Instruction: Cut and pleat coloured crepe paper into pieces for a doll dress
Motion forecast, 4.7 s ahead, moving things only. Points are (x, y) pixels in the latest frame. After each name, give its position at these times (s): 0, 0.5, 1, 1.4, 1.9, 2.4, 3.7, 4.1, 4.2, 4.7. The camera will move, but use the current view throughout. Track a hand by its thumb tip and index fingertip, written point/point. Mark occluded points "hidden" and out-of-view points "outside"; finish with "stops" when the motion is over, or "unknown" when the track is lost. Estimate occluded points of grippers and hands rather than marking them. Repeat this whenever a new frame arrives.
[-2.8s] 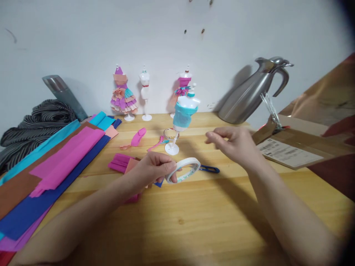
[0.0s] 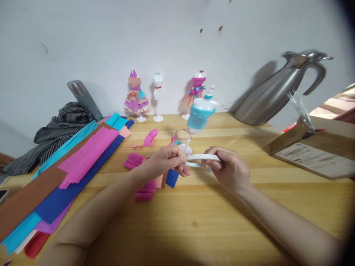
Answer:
white tape roll: (202, 161) (202, 162) (201, 162) (191, 168) (157, 129) (159, 130) (158, 128) (146, 109) (141, 104) (191, 147)
long pink crepe paper strip: (136, 159) (136, 159) (136, 159) (136, 159) (136, 159) (136, 159) (134, 162) (137, 154) (161, 166) (182, 172)
folded pink crepe paper piece: (131, 165) (131, 165) (131, 165) (131, 165) (131, 165) (131, 165) (131, 165) (132, 161) (155, 168) (173, 192)
left hand: (190, 159)/(182, 165) (185, 161)/(182, 165) (187, 157)/(181, 163) (176, 163)/(171, 169) (143, 135)/(142, 141) (144, 135)/(144, 141) (149, 133)/(146, 137) (136, 119)/(134, 125) (131, 114)/(130, 122) (174, 154)/(169, 161)
right hand: (214, 154)/(210, 165) (216, 153)/(208, 165) (223, 153)/(210, 166) (220, 155)/(203, 148) (172, 189)/(158, 181) (162, 186)/(149, 177) (138, 159)/(140, 160) (139, 153)/(141, 156) (154, 163)/(160, 171) (188, 169)/(181, 168)

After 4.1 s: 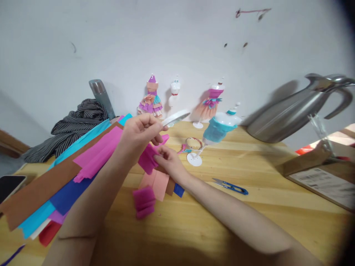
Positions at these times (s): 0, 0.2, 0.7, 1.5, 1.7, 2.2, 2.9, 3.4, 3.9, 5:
white tape roll: (175, 118) (173, 114) (223, 163) (201, 162) (200, 164) (198, 176) (186, 168) (185, 164) (187, 165) (191, 169)
long pink crepe paper strip: (149, 157) (174, 172) (195, 182) (211, 200) (208, 201) (203, 210) (197, 194) (203, 190) (190, 204) (215, 203)
folded pink crepe paper piece: (146, 164) (170, 175) (194, 212) stops
left hand: (165, 127)/(161, 132) (161, 122)/(158, 129) (204, 167)/(197, 173) (195, 167)/(190, 171) (193, 170)/(190, 175) (188, 188)/(186, 193) (180, 182)/(180, 188) (177, 180)/(179, 185) (180, 181)/(181, 183) (184, 182)/(183, 186)
right hand: (153, 157)/(155, 160) (171, 169)/(174, 178) (201, 179)/(192, 177) (211, 194)/(211, 199) (213, 194)/(211, 199) (208, 203)/(207, 205) (205, 189)/(205, 191) (209, 190)/(208, 196) (203, 200)/(197, 201) (218, 200)/(210, 186)

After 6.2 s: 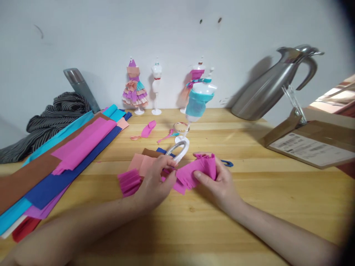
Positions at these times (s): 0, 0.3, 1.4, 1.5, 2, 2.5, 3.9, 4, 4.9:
white tape roll: (177, 151) (173, 149) (179, 145) (177, 143) (180, 142) (181, 141) (181, 150) (182, 150) (177, 154)
long pink crepe paper strip: (196, 171) (189, 176) (184, 181) (185, 179) (179, 179) (186, 189) (214, 219) (215, 213) (205, 199)
left hand: (175, 173)/(178, 170) (170, 166)/(175, 168) (177, 172)/(171, 165) (175, 169)/(168, 163) (172, 168)/(171, 162) (176, 168)/(173, 159) (172, 154)/(168, 166) (172, 154)/(169, 166) (173, 166)/(176, 173)
right hand: (193, 170)/(193, 157) (190, 172)/(190, 158) (187, 182)/(185, 160) (196, 175)/(190, 154) (180, 177)/(172, 161) (174, 178)/(190, 181) (184, 188)/(198, 195) (183, 179)/(197, 189) (186, 168)/(191, 178)

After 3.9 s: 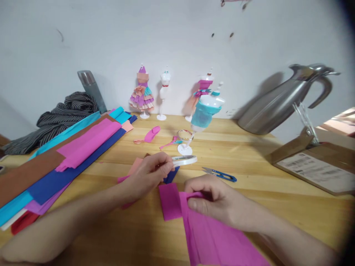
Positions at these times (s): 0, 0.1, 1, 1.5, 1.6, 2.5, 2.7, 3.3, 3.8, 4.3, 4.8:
white tape roll: (184, 160) (184, 160) (179, 164) (180, 165) (180, 165) (178, 165) stops
long pink crepe paper strip: (214, 238) (215, 232) (204, 214) (204, 214) (204, 215) (201, 215) (201, 215) (200, 216) (200, 216) (198, 213) (196, 211)
left hand: (174, 163)/(169, 175) (174, 163)/(170, 174) (174, 176)/(176, 183) (171, 178)/(179, 183) (171, 178)/(179, 184) (171, 179)/(176, 185) (171, 179)/(176, 185) (172, 179)/(175, 185) (177, 179)/(177, 186) (172, 177)/(171, 186) (173, 176)/(172, 187)
right hand: (184, 200)/(198, 209) (184, 191)/(197, 203) (188, 179)/(191, 190) (184, 181)/(189, 190) (183, 181)/(189, 190) (186, 182)/(189, 195) (185, 182)/(187, 193) (187, 180)/(189, 191) (185, 181)/(188, 192) (185, 182)/(188, 193) (187, 179)/(184, 187)

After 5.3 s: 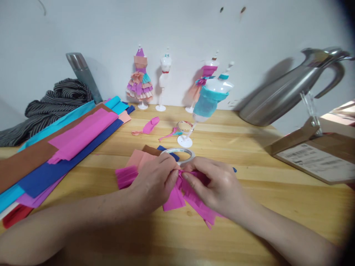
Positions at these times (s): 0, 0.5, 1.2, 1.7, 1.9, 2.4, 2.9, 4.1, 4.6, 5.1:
white tape roll: (177, 157) (177, 157) (176, 155) (173, 153) (174, 153) (176, 155) (176, 154) (177, 160) (175, 164) (176, 167)
long pink crepe paper strip: (197, 202) (197, 202) (196, 201) (197, 197) (196, 196) (197, 198) (197, 199) (191, 191) (198, 192) (198, 194)
left hand: (175, 169)/(174, 179) (175, 174)/(176, 184) (173, 168)/(171, 178) (170, 166)/(169, 175) (171, 167)/(170, 177) (174, 168)/(171, 179) (175, 172)/(172, 180) (165, 170)/(165, 177) (178, 172)/(176, 170) unknown
right hand: (189, 171)/(187, 179) (189, 172)/(193, 180) (187, 172)/(186, 174) (187, 170)/(192, 179) (186, 171)/(185, 179) (187, 170)/(186, 178) (187, 171)/(191, 178) (181, 174)/(182, 168) (184, 171)/(188, 175) (182, 173)/(184, 173)

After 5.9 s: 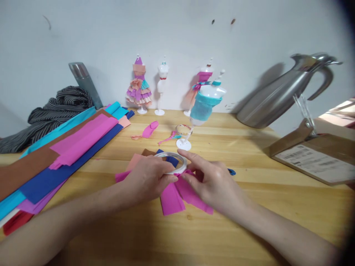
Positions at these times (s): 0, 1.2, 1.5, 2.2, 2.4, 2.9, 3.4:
white tape roll: (171, 163) (172, 155) (172, 157) stops
long pink crepe paper strip: (194, 195) (195, 187) (199, 192) (199, 196) (200, 196) (200, 199) (200, 194)
left hand: (175, 175)/(160, 181) (173, 167)/(171, 173) (172, 167)/(172, 173) (173, 168)/(168, 176) (174, 170)/(165, 179) (176, 171)/(163, 179) (174, 170)/(169, 178)
right hand: (187, 171)/(177, 152) (190, 169)/(186, 174) (185, 171)/(180, 172) (184, 176)/(184, 186) (184, 173)/(183, 184) (182, 174)/(181, 184) (185, 172)/(193, 184)

